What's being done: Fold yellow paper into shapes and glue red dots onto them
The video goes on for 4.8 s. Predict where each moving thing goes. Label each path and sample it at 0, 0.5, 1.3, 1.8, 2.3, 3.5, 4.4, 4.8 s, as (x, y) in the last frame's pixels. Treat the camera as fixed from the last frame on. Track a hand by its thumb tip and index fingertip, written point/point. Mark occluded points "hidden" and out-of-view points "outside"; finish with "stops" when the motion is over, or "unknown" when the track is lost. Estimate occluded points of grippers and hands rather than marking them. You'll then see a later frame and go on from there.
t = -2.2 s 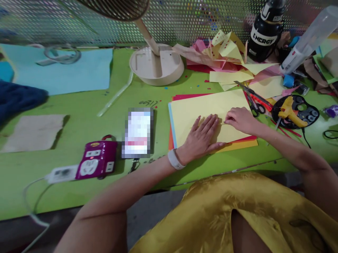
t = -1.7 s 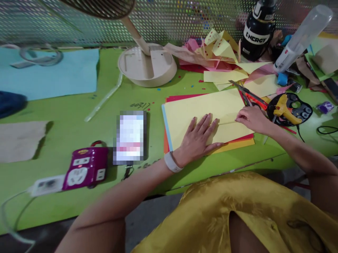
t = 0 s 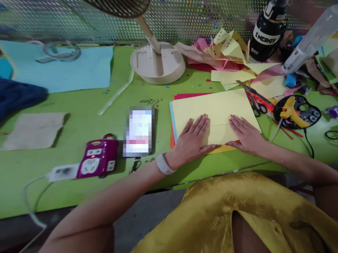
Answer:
folded yellow paper: (218, 134) (214, 135) (215, 136) (214, 136) (225, 132) (225, 132) (215, 123) (217, 127)
left hand: (217, 147)/(211, 119) (197, 141)/(192, 122) (236, 127)/(222, 130) (203, 129)/(188, 135) (222, 143)/(220, 120) (222, 144)/(221, 119) (211, 110)/(207, 119) (218, 116)/(216, 122)
right hand: (226, 144)/(227, 121) (233, 141)/(234, 120) (231, 142)/(232, 121) (232, 141)/(233, 120) (236, 126)/(237, 119) (235, 122)/(240, 120) (229, 126)/(221, 124) (226, 134)/(213, 135)

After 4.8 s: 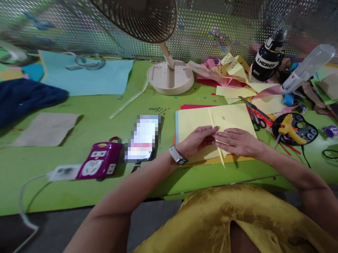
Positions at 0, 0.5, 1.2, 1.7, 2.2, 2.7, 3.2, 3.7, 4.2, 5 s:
folded yellow paper: (218, 138) (218, 138) (222, 131) (223, 131) (224, 133) (224, 133) (225, 137) (230, 140) (219, 126) (219, 126)
left hand: (220, 128)/(218, 133) (220, 128)/(216, 133) (220, 131)/(220, 136) (224, 136)/(224, 137) (221, 135)/(225, 136) (224, 136)/(225, 139) (228, 139)/(222, 149) (232, 145)/(224, 154) (218, 128)/(217, 134) (217, 130)/(217, 134)
right hand: (226, 145)/(213, 146) (225, 149)/(215, 152) (220, 141)/(216, 139) (222, 138)/(221, 129) (222, 138)/(220, 129) (221, 139)/(218, 131) (223, 131)/(224, 130) (220, 132)/(226, 135) (225, 126)/(225, 125) (222, 129)/(226, 126)

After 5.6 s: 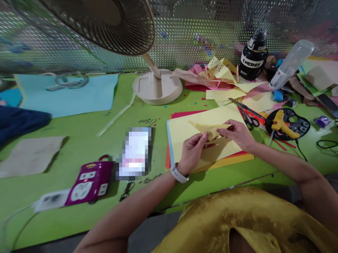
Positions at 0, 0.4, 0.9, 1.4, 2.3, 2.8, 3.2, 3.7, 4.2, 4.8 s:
folded yellow paper: (211, 130) (211, 130) (210, 131) (209, 129) (209, 133) (209, 133) (209, 134) (209, 133) (210, 131) (206, 136)
left hand: (208, 134)/(210, 138) (208, 134)/(209, 140) (208, 135)/(210, 139) (206, 132)/(206, 141) (216, 139)/(217, 140) (218, 141)/(219, 143) (217, 141)/(219, 142) (217, 141)/(218, 144) (216, 140)/(216, 144) (218, 141)/(218, 141)
right hand: (215, 133)/(219, 130) (216, 133)/(220, 130) (218, 129)/(220, 131) (225, 119)/(224, 130) (212, 137)/(218, 138) (213, 137)/(220, 139) (213, 137)/(221, 138) (212, 138)/(220, 139) (225, 117)/(228, 123) (212, 140)/(222, 140)

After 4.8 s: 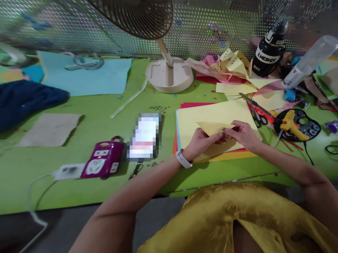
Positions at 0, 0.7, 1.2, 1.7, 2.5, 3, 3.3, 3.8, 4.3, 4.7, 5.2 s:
folded yellow paper: (214, 129) (220, 117) (225, 129) (223, 129) (218, 122) (217, 114) (218, 114) (222, 120) (223, 121) (223, 120) (221, 118)
black-handled scissors: (256, 115) (256, 115) (256, 115) (256, 115) (256, 115) (256, 115) (256, 115) (259, 113) (260, 112) (260, 112) (244, 123)
left hand: (226, 135)/(225, 135) (218, 129)/(218, 132) (224, 130)/(217, 129) (216, 124)/(216, 123) (216, 121)/(214, 123) (212, 118)/(208, 120) (214, 119)/(209, 121) (218, 125)/(213, 126) (218, 125)/(213, 127) (217, 125)/(213, 127) (216, 122)/(211, 125)
right hand: (220, 132)/(229, 134) (232, 118)/(234, 122) (238, 116)/(230, 120) (229, 122)/(232, 126) (225, 128)/(233, 133) (260, 121)/(262, 122) (256, 113)/(260, 110) (258, 113)/(261, 104) (259, 118)/(261, 111) (260, 117)/(264, 107) (252, 128)/(251, 118)

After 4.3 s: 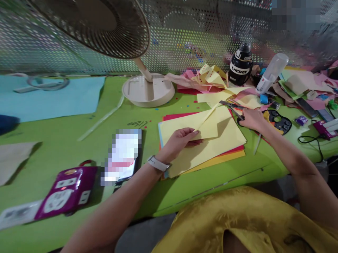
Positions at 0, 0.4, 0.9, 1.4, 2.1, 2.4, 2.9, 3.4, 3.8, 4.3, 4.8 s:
folded yellow paper: (208, 127) (208, 127) (205, 125) (208, 124) (207, 125) (211, 133) (210, 133) (188, 118) (193, 119) stops
black-handled scissors: (236, 115) (235, 114) (209, 123) (200, 131) (195, 108) (211, 116) (215, 116) (208, 129) (207, 134) stops
left hand: (203, 132)/(198, 135) (202, 132)/(198, 134) (200, 129)/(196, 133) (200, 128)/(200, 130) (200, 129)/(198, 132) (203, 133)/(202, 134) (213, 141)/(216, 148) (192, 125)/(193, 131) (196, 127)/(197, 134) stops
right hand: (241, 121)/(243, 114) (242, 120)/(244, 111) (234, 130)/(233, 122) (222, 141)/(221, 134) (222, 124)/(231, 117) (218, 130)/(228, 122) (218, 129)/(229, 123) (212, 145)/(221, 143) (210, 151)/(220, 148) stops

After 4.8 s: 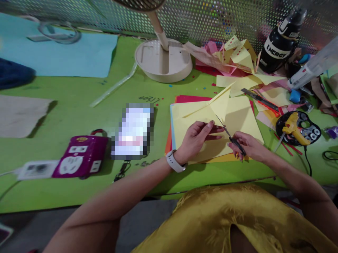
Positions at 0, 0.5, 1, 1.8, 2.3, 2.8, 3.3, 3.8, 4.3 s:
folded yellow paper: (214, 110) (214, 110) (213, 109) (216, 113) (217, 114) (220, 116) stops
left hand: (216, 121)/(214, 127) (215, 122)/(214, 127) (215, 121)/(215, 126) (218, 123)/(218, 131) (220, 124)/(220, 132) (222, 126)/(222, 134) (223, 128)/(223, 135) (224, 127)/(224, 135) (224, 128)/(226, 136)

